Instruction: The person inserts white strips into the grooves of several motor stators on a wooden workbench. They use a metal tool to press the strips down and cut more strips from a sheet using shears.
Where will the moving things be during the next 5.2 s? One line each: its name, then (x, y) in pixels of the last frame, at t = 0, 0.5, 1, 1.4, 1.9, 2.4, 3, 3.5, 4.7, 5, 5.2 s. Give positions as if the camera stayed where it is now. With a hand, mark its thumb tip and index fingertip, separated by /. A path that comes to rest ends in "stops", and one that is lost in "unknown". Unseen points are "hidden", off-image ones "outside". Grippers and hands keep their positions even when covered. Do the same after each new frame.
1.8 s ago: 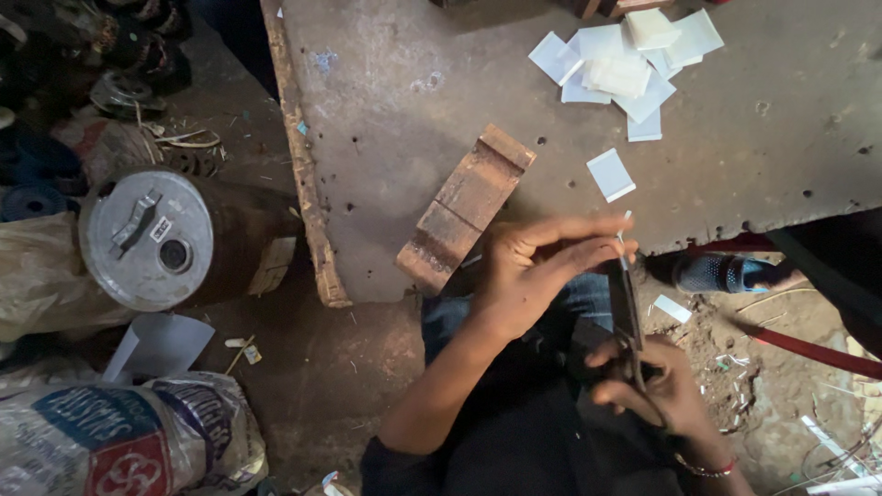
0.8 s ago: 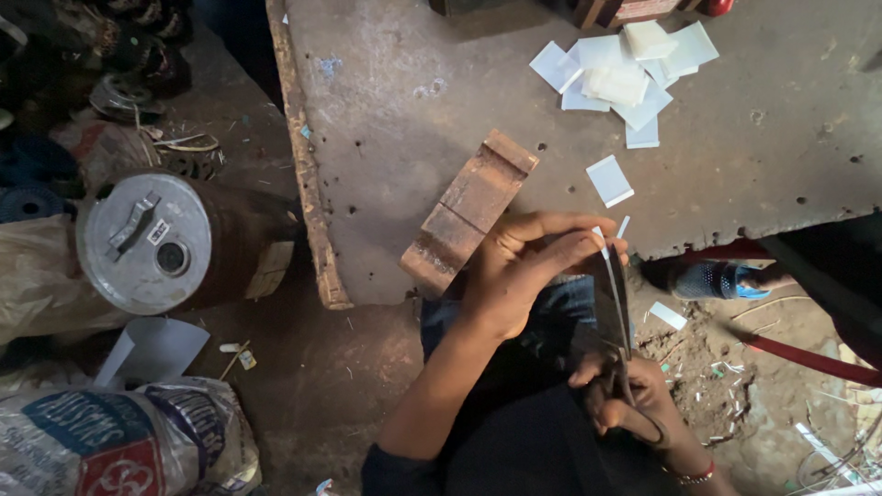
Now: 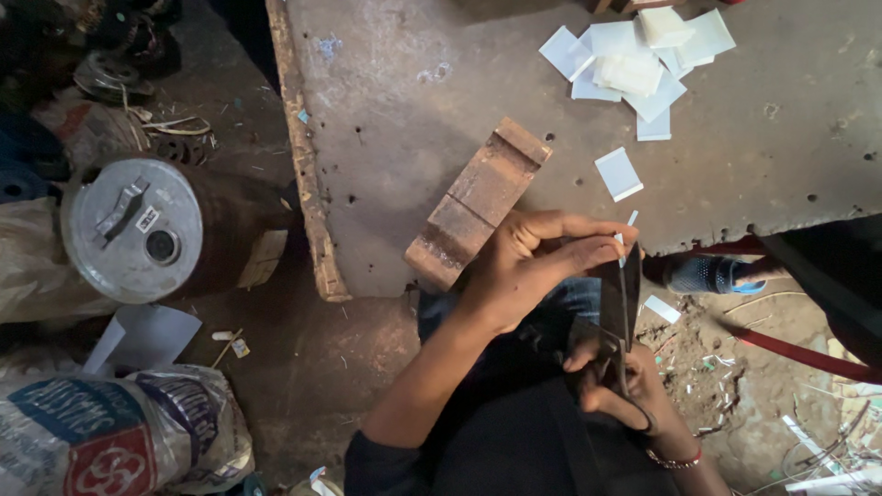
large metal shears: (619, 338) (875, 209) (837, 166) (837, 166) (837, 166) (837, 166) (837, 166) (837, 166) (837, 166) outside outside
white insulation piece: (619, 244) (587, 233) (596, 332) (584, 342) (559, 329) (495, 248) (500, 244) hidden hidden hidden hidden
white insulation piece: (653, 125) (653, 125) (653, 125) (653, 125) (653, 125) (653, 125) (653, 125) (653, 125) (664, 156) (657, 166) (653, 173)
white insulation piece: (656, 95) (656, 95) (656, 95) (656, 95) (656, 95) (656, 95) (656, 95) (656, 95) (655, 120) (651, 190) (656, 159)
white insulation piece: (619, 174) (619, 174) (619, 174) (619, 174) (619, 174) (619, 174) (619, 174) (619, 174) (598, 137) (592, 130) (592, 130)
left hand: (605, 250)/(621, 234) (591, 240)/(608, 218) (598, 344)/(600, 348) (570, 344)/(570, 324) (561, 364)/(538, 335) (426, 295)/(413, 193) (430, 296)/(440, 198) (432, 293)/(438, 194) (679, 217)/(671, 164) (669, 241)/(645, 232) (682, 234)/(661, 194)
right hand: (581, 394)/(575, 367) (804, 286)/(824, 254) (641, 330)/(648, 310) (612, 348)/(610, 333) (559, 340)/(572, 310) (516, 240)/(519, 232) (522, 246)/(538, 232) (509, 234)/(538, 232) (811, 253)/(842, 245) (799, 273)/(839, 246) (787, 282)/(830, 251)

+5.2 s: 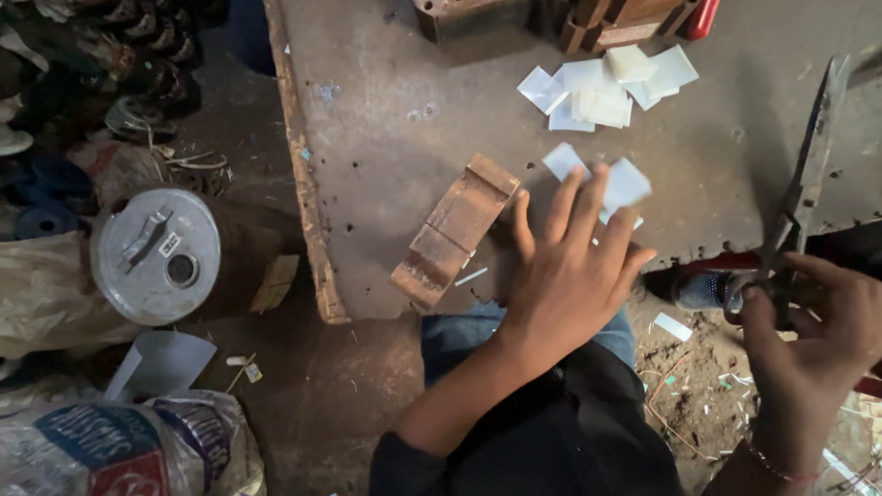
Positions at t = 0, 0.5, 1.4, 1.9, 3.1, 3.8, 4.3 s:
large metal shears: (801, 200) (793, 209) (773, 231) (713, 296) (598, 334) (635, 352) (603, 341)
white insulation piece: (625, 196) (617, 211) (611, 218) (595, 230) (598, 243) (593, 250) (589, 244)
white insulation piece: (624, 183) (618, 163) stops
left hand: (651, 253)/(631, 215) (648, 243)/(619, 191) (634, 250)/(622, 242) (604, 241)/(612, 215) (585, 247)/(601, 232) (585, 251)/(577, 218) (570, 244)/(592, 228)
right hand: (757, 296)/(795, 265) (750, 298)/(773, 280) (731, 296)/(767, 286) (673, 361)/(662, 326) (593, 409)/(569, 370) (617, 431)/(603, 379) (608, 418)/(576, 378)

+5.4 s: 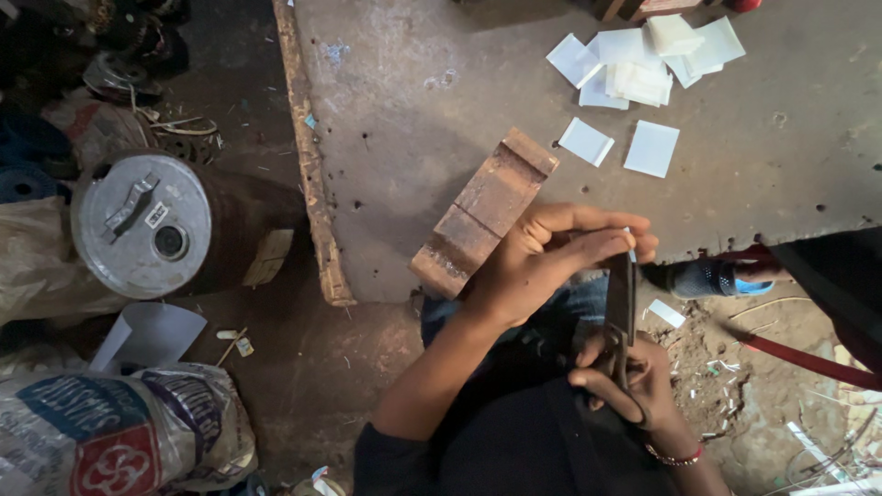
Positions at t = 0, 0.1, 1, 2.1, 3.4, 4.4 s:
large metal shears: (619, 335) (626, 325) (852, 147) stops
white insulation piece: (631, 251) (630, 238) (646, 284) (576, 335) hidden hidden
left hand: (612, 241)/(634, 230) (617, 233)/(637, 221) (619, 281)/(639, 254) (588, 355)/(566, 331) (426, 290)/(448, 184) (468, 311)/(460, 281)
right hand: (573, 376)/(581, 363) (580, 373)/(585, 357) (735, 283)/(751, 270) (599, 343)/(596, 329) (535, 227)/(558, 223) (767, 247)/(780, 224)

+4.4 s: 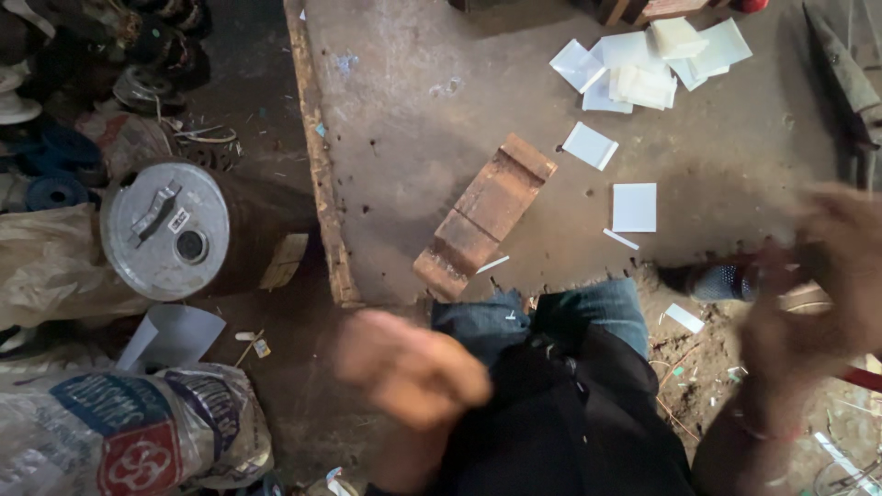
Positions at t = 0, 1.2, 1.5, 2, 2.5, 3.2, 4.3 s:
large metal shears: (863, 124) (671, 361) (638, 348) (633, 349) (637, 349) (641, 339) (625, 347)
white insulation piece: (634, 207) (611, 224) (618, 232) (630, 240) (633, 243) (645, 245) (601, 231)
left hand: (467, 314)/(459, 285) (600, 219)/(625, 204) (604, 226)/(627, 211) (612, 241)/(627, 230) (615, 244)/(629, 232) (633, 245)/(650, 229) (590, 235)/(617, 219)
right hand: (773, 251)/(786, 227) (675, 436)/(682, 336) (637, 424)/(665, 332) (627, 423)/(665, 327) (637, 424)/(664, 323) (610, 392)/(646, 312) (635, 426)/(647, 337)

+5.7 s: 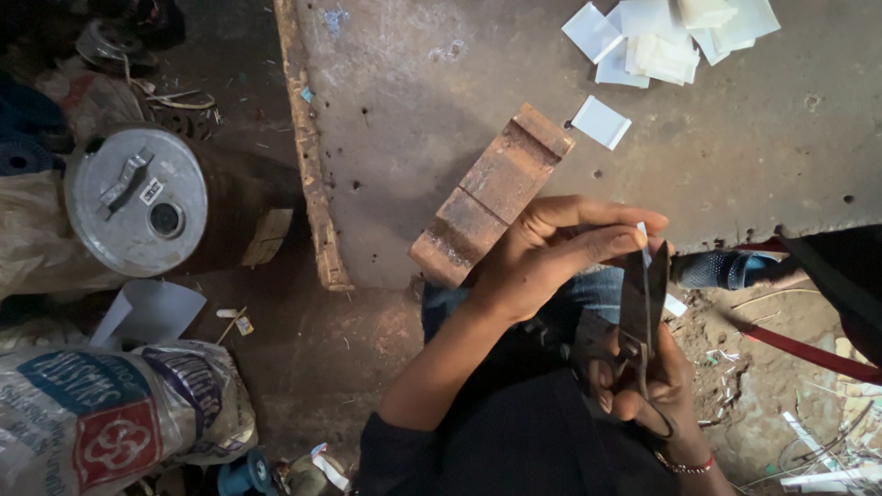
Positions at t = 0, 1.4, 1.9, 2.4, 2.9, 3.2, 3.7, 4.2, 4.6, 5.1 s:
left hand: (621, 238)/(634, 235) (635, 245)/(653, 239) (628, 226)/(648, 218) (625, 230)/(640, 221) (637, 239)/(655, 236) (622, 228)/(644, 214) (630, 236)/(647, 227) (632, 233)/(650, 230) (632, 232)/(651, 221) (632, 234)/(646, 219)
right hand: (622, 399)/(631, 326) (616, 391)/(628, 329) (634, 395)/(630, 336) (626, 402)/(629, 324) (609, 381)/(632, 329) (639, 406)/(633, 328) (619, 404)/(633, 323) (617, 388)/(635, 343) (628, 407)/(632, 328) (616, 399)/(628, 329)

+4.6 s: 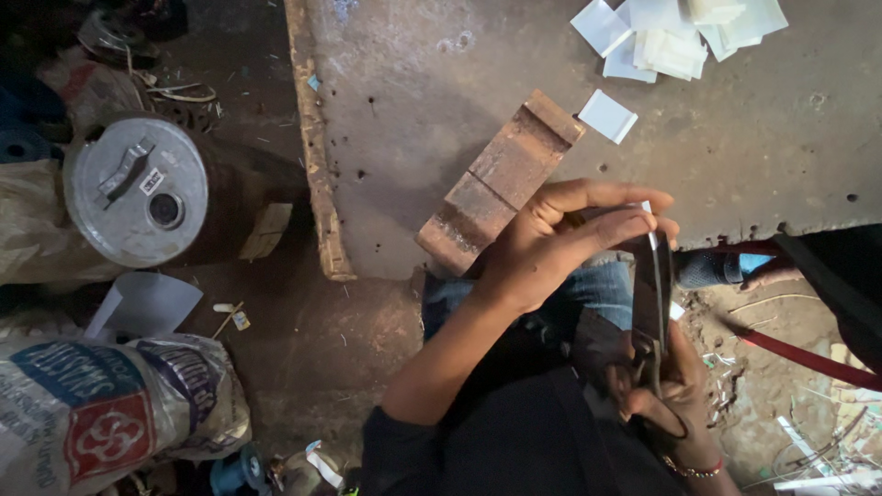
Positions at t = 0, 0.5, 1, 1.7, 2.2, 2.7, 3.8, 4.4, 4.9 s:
large metal shears: (650, 335) (641, 328) (644, 330) (656, 330) (662, 327) hidden outside stops
white insulation piece: (646, 219) (635, 211) (645, 215) (663, 234) (662, 239) (648, 235) (601, 331) (553, 234) hidden
left hand: (634, 221)/(653, 210) (634, 223)/(648, 208) (634, 227)/(652, 215) (646, 237)/(666, 229) (656, 237)/(674, 224) (644, 244)/(667, 218) (589, 348)/(593, 320) (468, 317)/(457, 289) (399, 173)/(472, 134)
right hand: (626, 398)/(631, 321) (614, 390)/(627, 322) (621, 399)/(630, 328) (634, 392)/(639, 331) (630, 376)/(646, 334) outside (626, 331)/(631, 316) (574, 256)/(583, 232) (543, 223)/(538, 207)

